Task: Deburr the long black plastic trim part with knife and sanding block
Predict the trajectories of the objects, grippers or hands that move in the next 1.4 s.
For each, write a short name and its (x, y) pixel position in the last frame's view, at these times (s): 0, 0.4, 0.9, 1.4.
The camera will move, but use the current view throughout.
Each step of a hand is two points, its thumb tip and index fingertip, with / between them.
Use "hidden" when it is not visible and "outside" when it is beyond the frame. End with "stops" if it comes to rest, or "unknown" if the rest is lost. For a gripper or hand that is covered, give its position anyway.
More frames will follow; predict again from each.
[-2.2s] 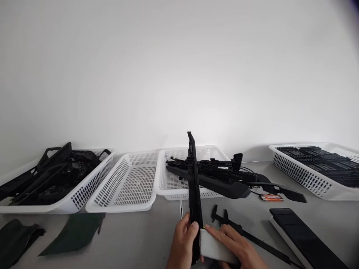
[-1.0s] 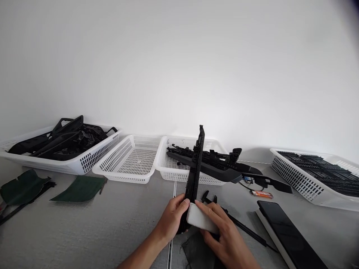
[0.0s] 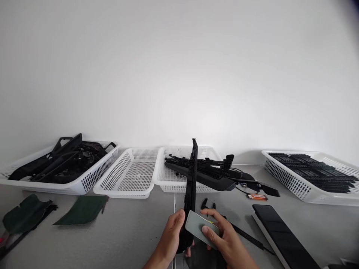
long black plastic trim part: (191, 196) (191, 196) (191, 190) (187, 189)
gray sanding block: (202, 229) (202, 234) (210, 225) (208, 230)
left hand: (185, 207)/(191, 223) (184, 208)/(189, 221) (189, 210)/(191, 217) (188, 208)/(190, 214)
right hand: (203, 223)/(198, 224) (204, 227)/(194, 221) (209, 222)/(201, 215) (209, 224)/(201, 216)

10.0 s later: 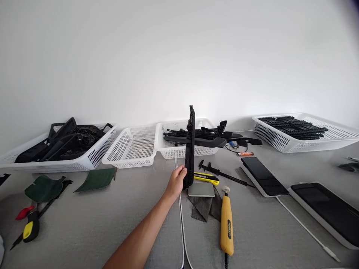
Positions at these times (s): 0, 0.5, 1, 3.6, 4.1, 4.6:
long black plastic trim part: (190, 149) (190, 147) (187, 148) (181, 187) stops
yellow rotary tool: (227, 223) (227, 223) (225, 219) hidden hidden (200, 212)
left hand: (188, 166)/(186, 173) (188, 166)/(189, 171) (184, 166)/(186, 166) (169, 164)/(186, 169) (170, 166)/(186, 164) (172, 167)/(189, 166)

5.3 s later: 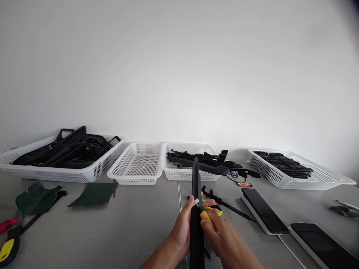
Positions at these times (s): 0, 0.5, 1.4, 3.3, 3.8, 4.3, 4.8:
long black plastic trim part: (196, 213) (200, 214) (211, 217) (187, 220) (195, 216) (210, 222) (210, 222)
yellow rotary tool: (209, 222) (211, 209) (231, 213) hidden (206, 225) (234, 213) (237, 216)
left hand: (193, 194)/(206, 196) (203, 205)/(208, 199) (217, 221)/(223, 216) (183, 190)/(188, 189) (192, 197)/(192, 196) (218, 214)/(220, 214) (217, 214)/(218, 210)
right hand: (204, 220)/(204, 231) (205, 203)/(207, 216) (221, 186)/(219, 198) unknown

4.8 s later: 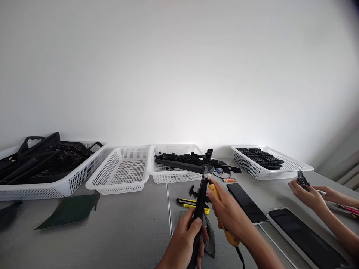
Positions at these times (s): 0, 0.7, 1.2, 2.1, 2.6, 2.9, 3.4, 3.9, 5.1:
long black plastic trim part: (197, 224) (194, 223) (189, 222) (184, 225) (182, 227) (182, 229) (186, 229) (187, 229) (201, 222)
yellow rotary tool: (222, 214) (223, 225) (206, 232) outside outside outside outside (205, 241) (230, 219)
left hand: (203, 215)/(205, 210) (199, 212)/(204, 207) (185, 203)/(193, 208) (182, 198)/(191, 200) (179, 197)/(188, 197) (179, 198)/(188, 197) (184, 201)/(194, 205) (185, 201)/(194, 213) (200, 211)/(210, 222)
right hand: (208, 188)/(206, 180) (204, 200)/(199, 200) (196, 226)/(191, 209) (196, 268)/(190, 243) unknown

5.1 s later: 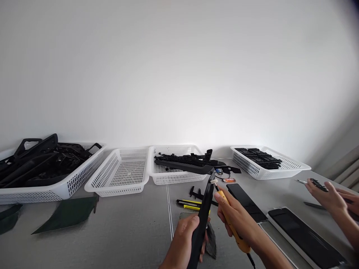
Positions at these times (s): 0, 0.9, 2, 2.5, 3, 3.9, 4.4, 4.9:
long black plastic trim part: (202, 223) (197, 225) (182, 226) (177, 226) (181, 229) (190, 227) (202, 229) (200, 228)
yellow rotary tool: (231, 220) (219, 227) hidden hidden hidden (218, 231) (227, 218) (238, 226)
left hand: (201, 212)/(211, 223) (195, 206)/(203, 230) (178, 199)/(189, 199) (172, 196)/(182, 194) (178, 200)/(188, 199) (189, 203)/(199, 208) (202, 214)/(211, 228) (199, 211)/(211, 221)
right hand: (214, 191)/(212, 188) (204, 208)/(203, 200) unknown

